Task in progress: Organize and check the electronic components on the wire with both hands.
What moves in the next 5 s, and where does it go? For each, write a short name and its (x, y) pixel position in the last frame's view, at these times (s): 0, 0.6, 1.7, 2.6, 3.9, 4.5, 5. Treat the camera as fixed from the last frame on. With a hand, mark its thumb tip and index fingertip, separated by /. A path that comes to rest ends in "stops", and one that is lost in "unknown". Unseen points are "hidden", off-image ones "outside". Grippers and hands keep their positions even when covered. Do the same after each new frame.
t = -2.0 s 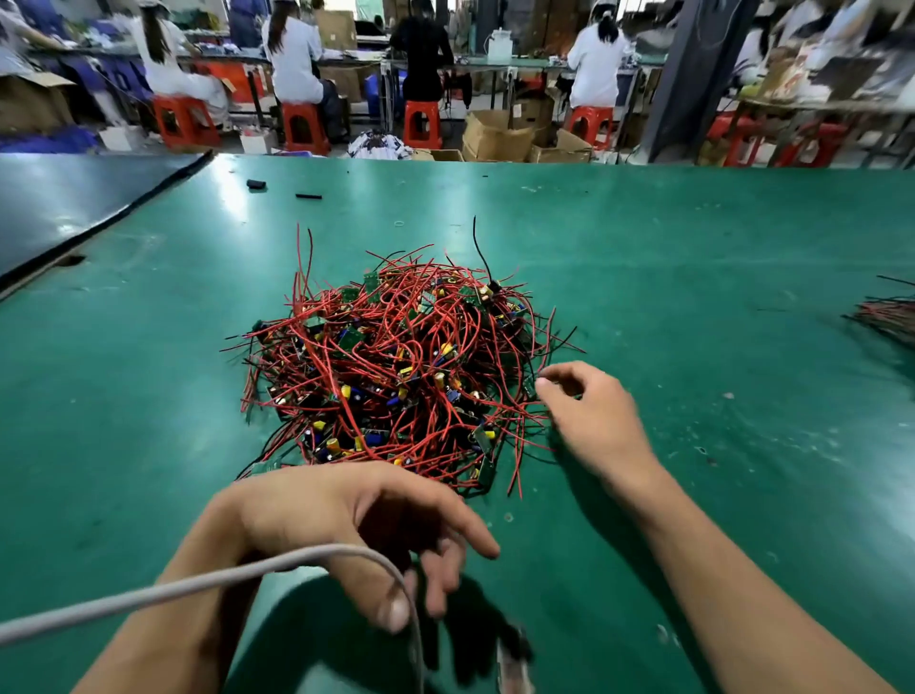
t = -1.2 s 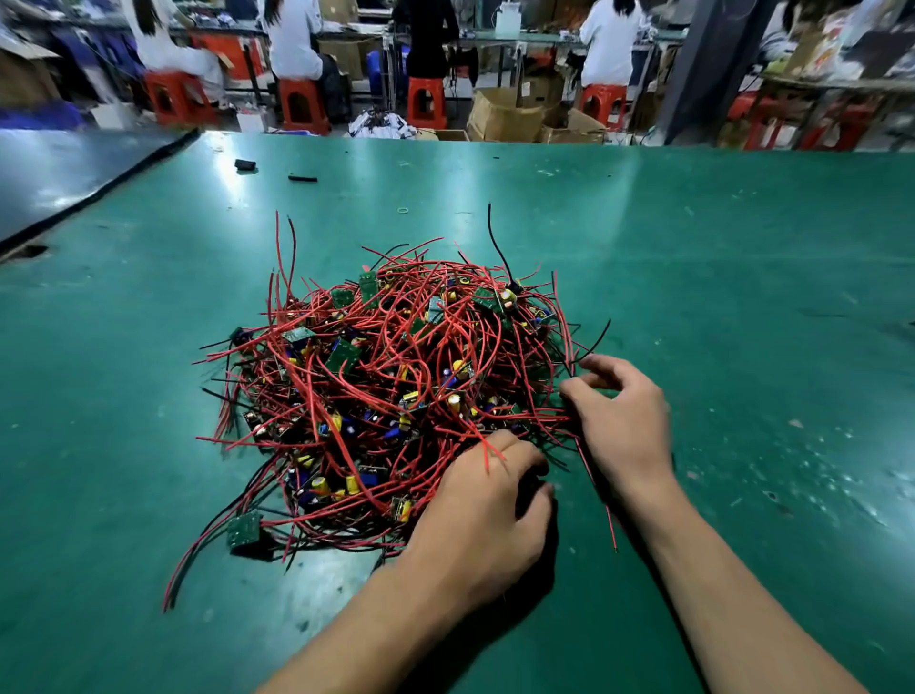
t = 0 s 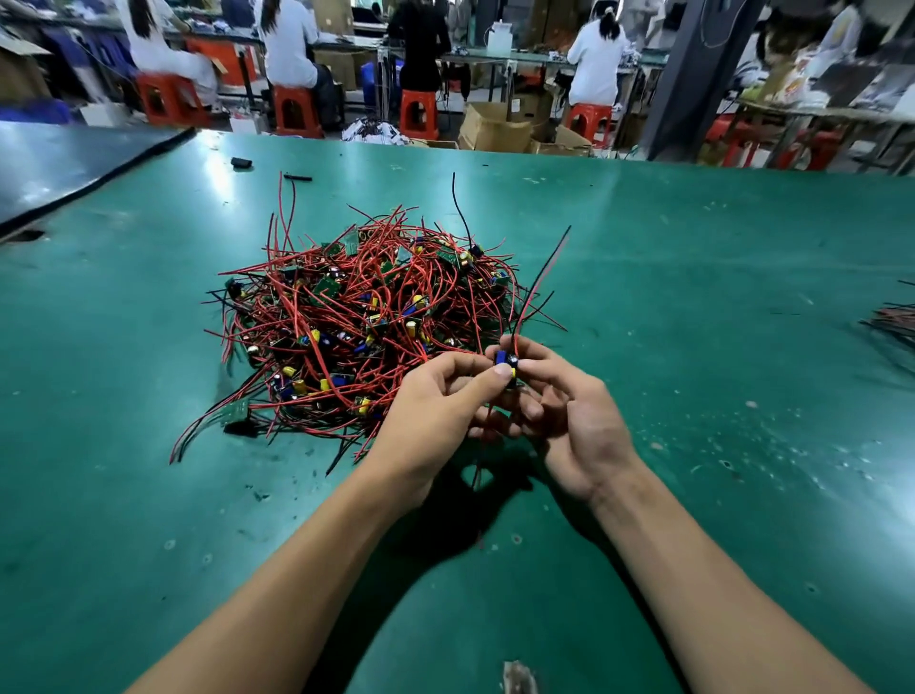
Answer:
red wire with small circuit board: (506, 363) (493, 386) (490, 393) (517, 412) (503, 384) (578, 315) (503, 368)
left hand: (507, 370)/(501, 374) (498, 390)/(507, 395) (497, 395)/(488, 413) (520, 407)/(519, 417) (501, 361)/(521, 355) (458, 343)/(502, 369) (495, 345)/(521, 362)
right hand: (512, 363)/(496, 341) (498, 376)/(488, 372) (498, 370)/(504, 401) (580, 316)/(563, 332) (514, 364)/(494, 371) (588, 317)/(581, 311) (490, 388)/(508, 357)

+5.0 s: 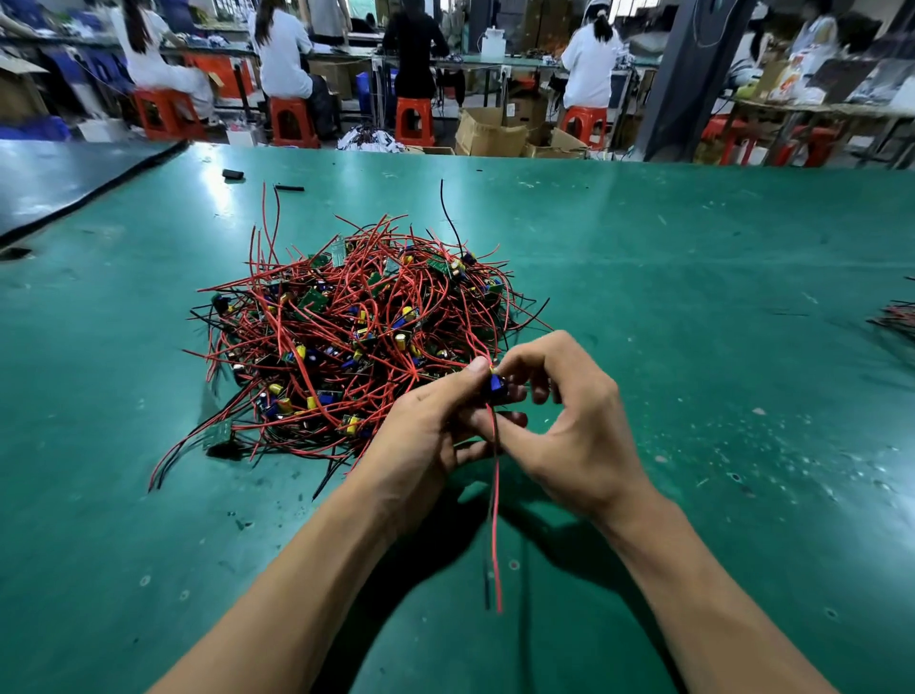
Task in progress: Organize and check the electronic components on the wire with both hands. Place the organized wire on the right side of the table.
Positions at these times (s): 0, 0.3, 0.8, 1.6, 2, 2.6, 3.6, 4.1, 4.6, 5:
red wire with small circuit board: (495, 385) (491, 394) (502, 427) (500, 430) (479, 438) (509, 433) (526, 452) (508, 432) (528, 399) (611, 400)
left hand: (485, 361)/(515, 377) (487, 372)/(499, 377) (509, 414)/(527, 417) (502, 406)/(521, 408) (504, 414)/(523, 417) (511, 416)/(522, 428) (526, 438)/(535, 454) (493, 378)/(517, 395) (464, 354)/(523, 361) (461, 395)/(453, 364)
right hand: (482, 406)/(500, 373) (509, 400)/(500, 380) (497, 387)/(473, 393) (504, 377)/(470, 382) (492, 390)/(467, 390) (511, 361)/(490, 371) (569, 332)/(554, 354) (576, 322)/(550, 340) (501, 360)/(510, 356) (593, 392)/(594, 374)

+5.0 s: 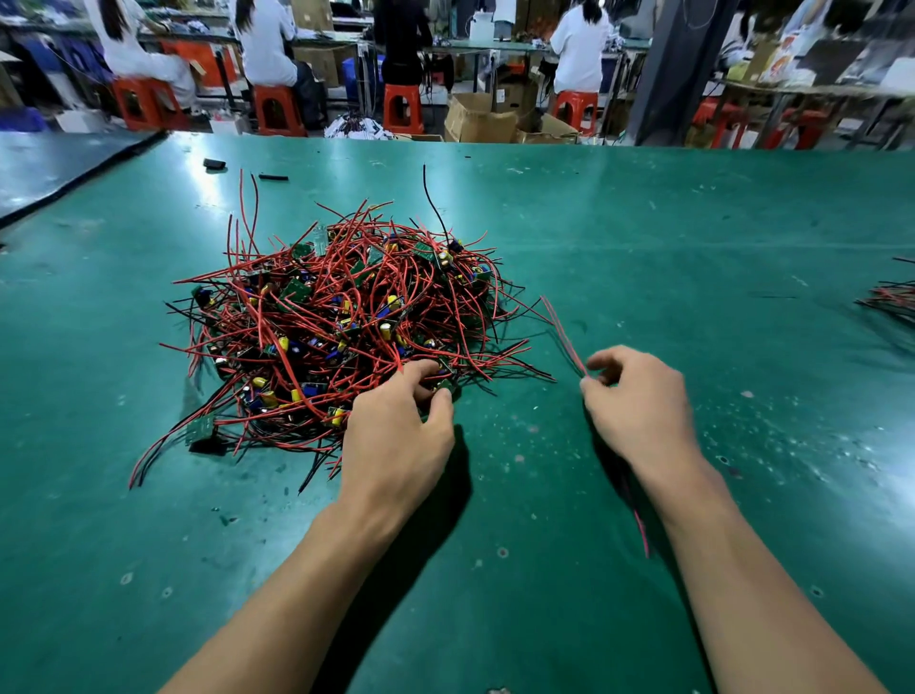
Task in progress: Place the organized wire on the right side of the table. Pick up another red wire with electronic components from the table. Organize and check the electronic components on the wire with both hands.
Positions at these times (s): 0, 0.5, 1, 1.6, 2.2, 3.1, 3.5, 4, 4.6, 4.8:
red wire with small circuit board: (595, 384) (683, 403) stops
red wire with small circuit board: (446, 386) (446, 388) (472, 385) (546, 337) (484, 382) (492, 392) (487, 408) (499, 404) (495, 409) (479, 410)
left hand: (448, 383)/(440, 352) (449, 389)/(443, 363) (463, 384)/(468, 367) (474, 390)/(483, 377) (475, 373)/(496, 383) (489, 405)/(505, 385) (498, 417)/(503, 396) (493, 396)/(503, 401) (490, 393)/(497, 400) (483, 394)/(499, 397)
right hand: (582, 378)/(583, 360) (551, 375)/(547, 361) (478, 407)/(468, 372) (548, 320)/(529, 324) (475, 379)/(479, 365) (486, 369)/(486, 370) (478, 372)/(493, 383) (486, 364)/(498, 385) (476, 366)/(486, 373) (468, 378)/(456, 378)

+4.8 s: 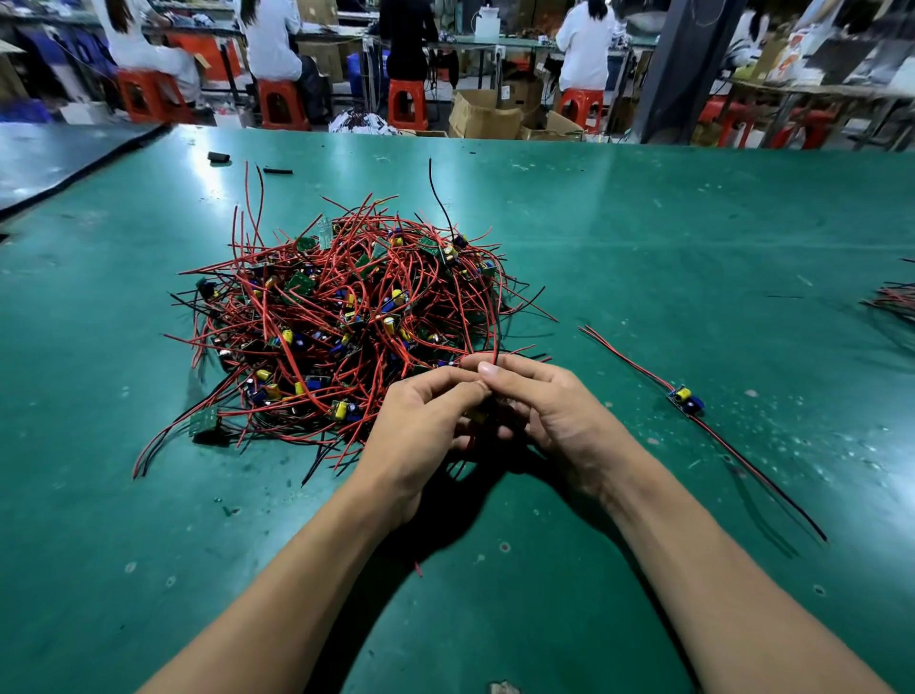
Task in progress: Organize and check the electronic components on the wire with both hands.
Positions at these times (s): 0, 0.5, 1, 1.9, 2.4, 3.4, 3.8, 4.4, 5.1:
red wire with small circuit board: (483, 405) (468, 406) (471, 406) (462, 406) (465, 410) (474, 411) (474, 411) (477, 416) (469, 396)
left hand: (487, 390)/(503, 393) (479, 381)/(485, 387) (487, 385)/(494, 389) (475, 387)/(479, 391) (479, 391)/(483, 396) (481, 386)/(489, 391) (492, 390)/(500, 397) (495, 396)/(504, 405) (477, 365)/(492, 377)
right hand: (472, 373)/(460, 374) (476, 353)/(475, 373) (524, 326)/(511, 342) (566, 312)/(545, 317) (574, 309)/(551, 312) (475, 362)/(464, 376) (517, 331)/(516, 348) (562, 315)/(546, 326) (541, 320)/(517, 342)

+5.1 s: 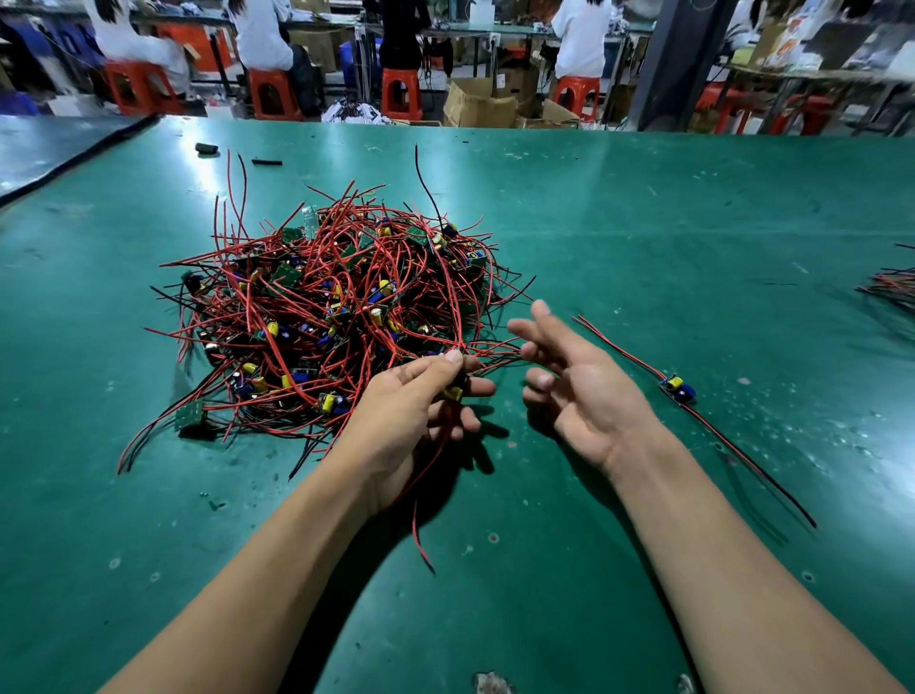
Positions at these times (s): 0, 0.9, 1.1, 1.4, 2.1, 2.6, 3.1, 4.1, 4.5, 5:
red wire with small circuit board: (456, 386) (545, 292) (484, 339) (462, 351) (471, 387) (466, 403) (461, 407) (466, 414) stops
left hand: (464, 355)/(480, 367) (450, 347)/(482, 353) (462, 337)/(488, 341) (464, 359)/(467, 345) (479, 377)/(493, 375) (475, 388)/(490, 384) (467, 390)/(481, 390) (479, 394)/(490, 400) (480, 396)/(491, 402) (481, 400)/(486, 411)
right hand: (529, 308)/(505, 331) (539, 312)/(546, 297) (469, 360)/(496, 341) (482, 381)/(468, 360) (472, 363)/(466, 357) (469, 362)/(472, 365) (463, 364)/(460, 387) (493, 323)/(499, 340) (513, 320)/(528, 330) (536, 314)/(532, 333)

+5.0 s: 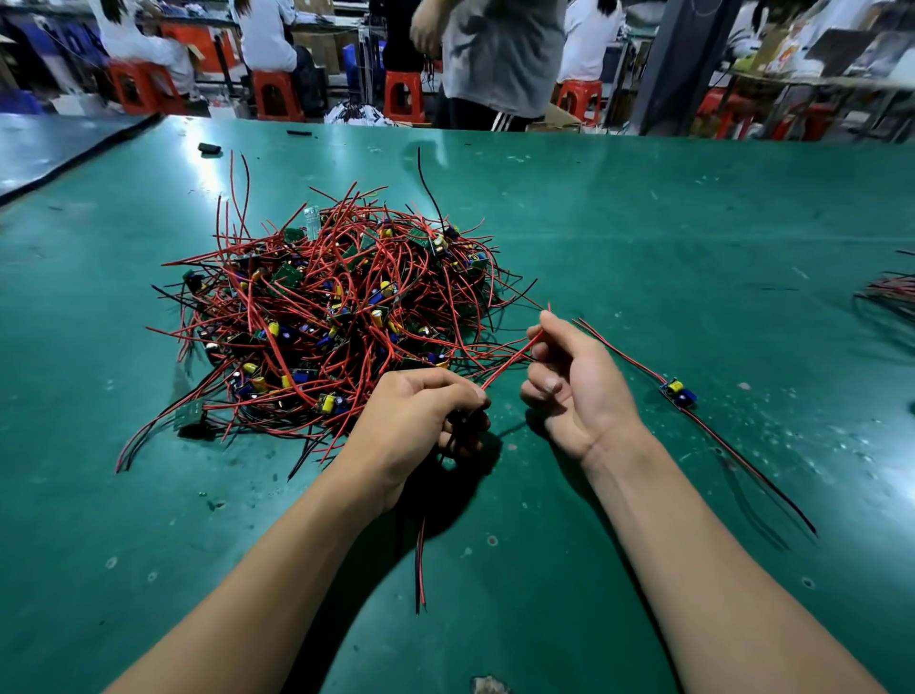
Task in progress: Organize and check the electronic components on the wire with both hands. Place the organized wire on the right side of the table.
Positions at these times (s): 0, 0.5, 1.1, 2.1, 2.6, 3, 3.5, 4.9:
red wire with small circuit board: (466, 418) (459, 416) (456, 417) (460, 410) (463, 414) (466, 423) (471, 425) (632, 405)
left hand: (480, 401)/(486, 412) (475, 399)/(483, 404) (471, 396)/(480, 401) (476, 388)/(487, 400) (478, 392)/(489, 403) (483, 398)/(492, 411) (487, 400)/(493, 417) (439, 393)/(438, 372)
right hand: (536, 316)/(531, 335) (539, 317)/(520, 319) (555, 306)/(538, 311) (492, 333)/(483, 348) (524, 314)/(515, 329) (533, 328)/(513, 348) (574, 315)/(549, 335) (543, 361)/(549, 344)

